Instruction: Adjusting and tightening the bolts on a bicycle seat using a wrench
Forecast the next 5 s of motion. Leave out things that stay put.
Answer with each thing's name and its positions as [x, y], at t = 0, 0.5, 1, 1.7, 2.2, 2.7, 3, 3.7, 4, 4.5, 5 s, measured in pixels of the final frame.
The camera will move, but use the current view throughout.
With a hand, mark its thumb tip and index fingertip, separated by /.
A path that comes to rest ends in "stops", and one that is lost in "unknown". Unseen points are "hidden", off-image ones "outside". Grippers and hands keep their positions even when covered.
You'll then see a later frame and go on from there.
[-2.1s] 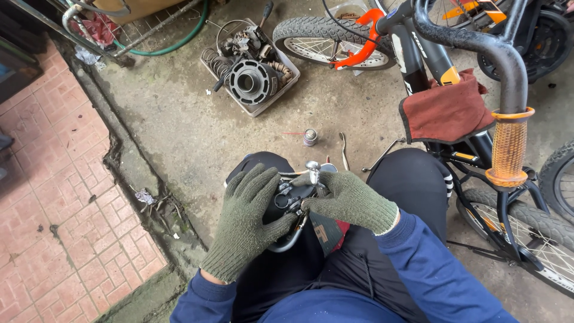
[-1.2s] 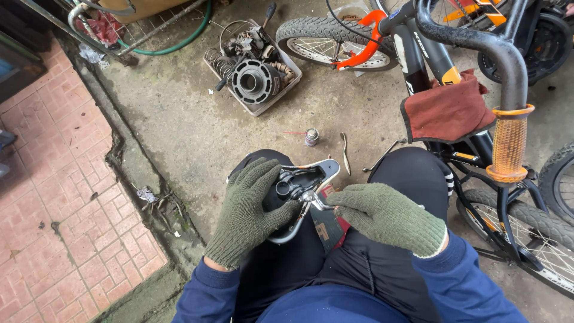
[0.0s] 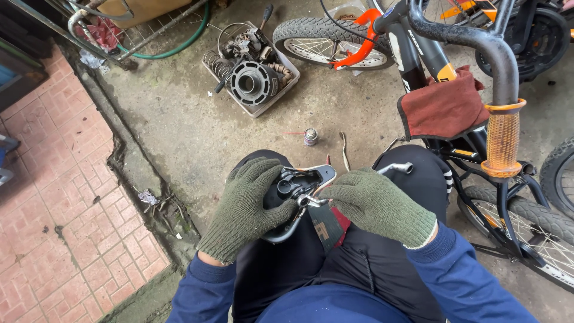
black bicycle saddle with metal rails: [289, 194] [288, 194] [290, 193] [288, 193] [289, 191] [290, 191] [290, 192] [285, 175] stops
silver offset ring wrench: [357, 186] [357, 189] [361, 182] [338, 181] [370, 196] [374, 192] [391, 182] [421, 195] [406, 201] [373, 215] [364, 223]
left hand: [296, 207]/[284, 167] [295, 204]/[283, 166] [296, 206]/[285, 168] [298, 204]/[285, 165] [299, 204]/[285, 163] [299, 204]/[286, 163] [299, 205]/[287, 166] [294, 187]/[274, 159] [295, 185]/[274, 156] [297, 183]/[273, 155] [302, 180]/[272, 155]
right hand: [332, 204]/[323, 197] [329, 205]/[319, 197] [333, 202]/[324, 196] [347, 174]/[340, 161] [358, 165]/[348, 168] [393, 161]/[357, 139] [374, 166]/[360, 159] [435, 189]/[425, 176] [425, 199]/[422, 180] [374, 217]/[374, 191] [343, 209]/[335, 193]

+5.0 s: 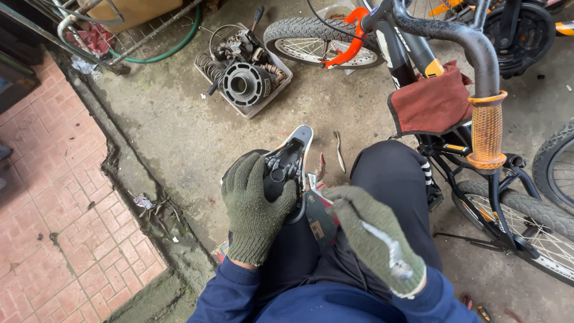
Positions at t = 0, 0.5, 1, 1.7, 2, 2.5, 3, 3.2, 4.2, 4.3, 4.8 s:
silver offset ring wrench: [357, 222] [374, 197] [367, 165] [346, 226] [339, 243] [337, 246] [340, 244] [347, 240] [294, 175] [292, 176] [292, 180]
left hand: [295, 181]/[264, 157] [297, 183]/[269, 156] [297, 183]/[269, 155] [293, 189]/[269, 160] [295, 189]/[269, 160] [295, 188]/[269, 160] [298, 189]/[271, 160] [298, 189]/[271, 161] [297, 192]/[276, 164] [295, 193]/[275, 164] [296, 195]/[272, 161]
right hand: [336, 208]/[328, 193] [353, 192]/[340, 177] [336, 181]/[348, 151] [315, 213]/[311, 199] [319, 220]/[308, 200] [314, 215]/[310, 196] [319, 217]/[316, 189] [323, 203]/[319, 182] [282, 196]/[294, 181] [276, 198]/[289, 173] [275, 198]/[289, 172]

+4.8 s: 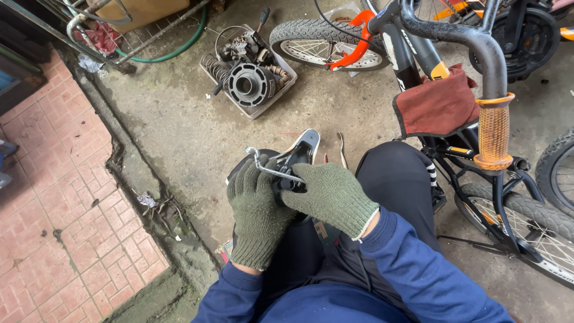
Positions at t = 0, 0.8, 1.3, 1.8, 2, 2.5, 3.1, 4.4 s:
silver offset ring wrench: [296, 179] [298, 169] [299, 169] [298, 166] [298, 167] [383, 178] [370, 223] [328, 246]
right hand: [279, 198]/[293, 172] [286, 194]/[294, 171] [287, 198]/[292, 173] [289, 193]/[297, 170] [290, 194]/[297, 171] [359, 172]/[351, 151] [360, 212]/[359, 190] [313, 243]/[308, 222]

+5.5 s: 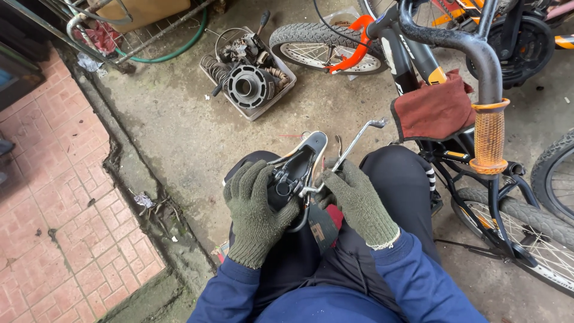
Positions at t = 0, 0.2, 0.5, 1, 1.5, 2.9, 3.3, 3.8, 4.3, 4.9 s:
silver offset ring wrench: [341, 161] [345, 162] [378, 185] [349, 248] [324, 244] [321, 241] [353, 228] [375, 189] [376, 188] [340, 250]
left hand: [300, 197]/[270, 167] [300, 197]/[271, 167] [302, 196]/[272, 166] [298, 191]/[268, 161] [298, 190]/[268, 160] [302, 186]/[270, 160] stops
right hand: [326, 174]/[325, 168] [333, 176]/[331, 168] [332, 196]/[338, 186] [324, 214]/[324, 197] [306, 208]/[302, 195] [299, 214]/[312, 178] [323, 193]/[319, 170] [342, 170]/[323, 162] [342, 176]/[325, 176] [320, 210]/[319, 185]

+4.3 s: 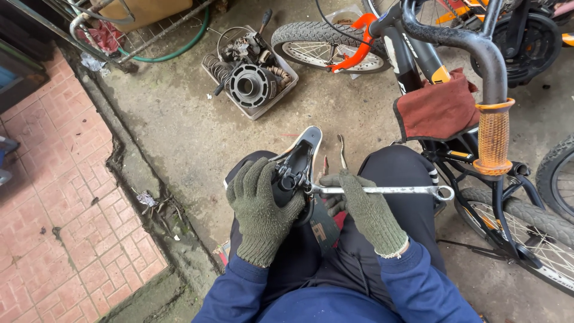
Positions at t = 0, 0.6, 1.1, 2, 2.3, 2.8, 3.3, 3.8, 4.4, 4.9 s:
silver offset ring wrench: [377, 190] [340, 253] [333, 242] [371, 177] [384, 207] [338, 242] [351, 234] [371, 185] [339, 241] [353, 231]
right hand: [342, 178]/[325, 178] [321, 213]/[319, 188] [315, 203]/[318, 181] [346, 165]/[320, 183] [354, 178]/[327, 183] [325, 200]/[318, 179] [327, 195]/[320, 180] [349, 173]/[321, 179] [322, 197]/[316, 178] [329, 196]/[322, 182]

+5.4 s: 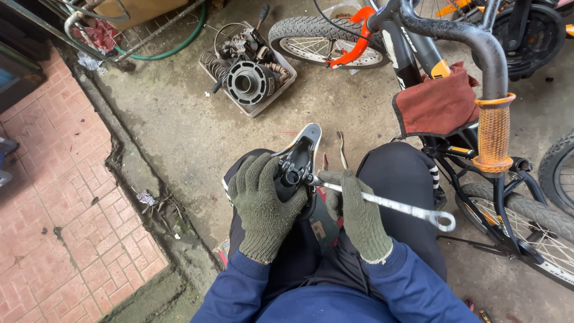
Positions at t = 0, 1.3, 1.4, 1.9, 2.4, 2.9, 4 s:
silver offset ring wrench: [373, 198] [376, 193] [377, 203] [346, 227] [337, 237] [328, 233] [363, 162]
right hand: [346, 176]/[319, 178] [346, 172]/[320, 179] [345, 181]/[326, 175] [327, 183]/[326, 161] [315, 196]/[318, 173] [309, 194]/[315, 170] [326, 151]/[315, 158]

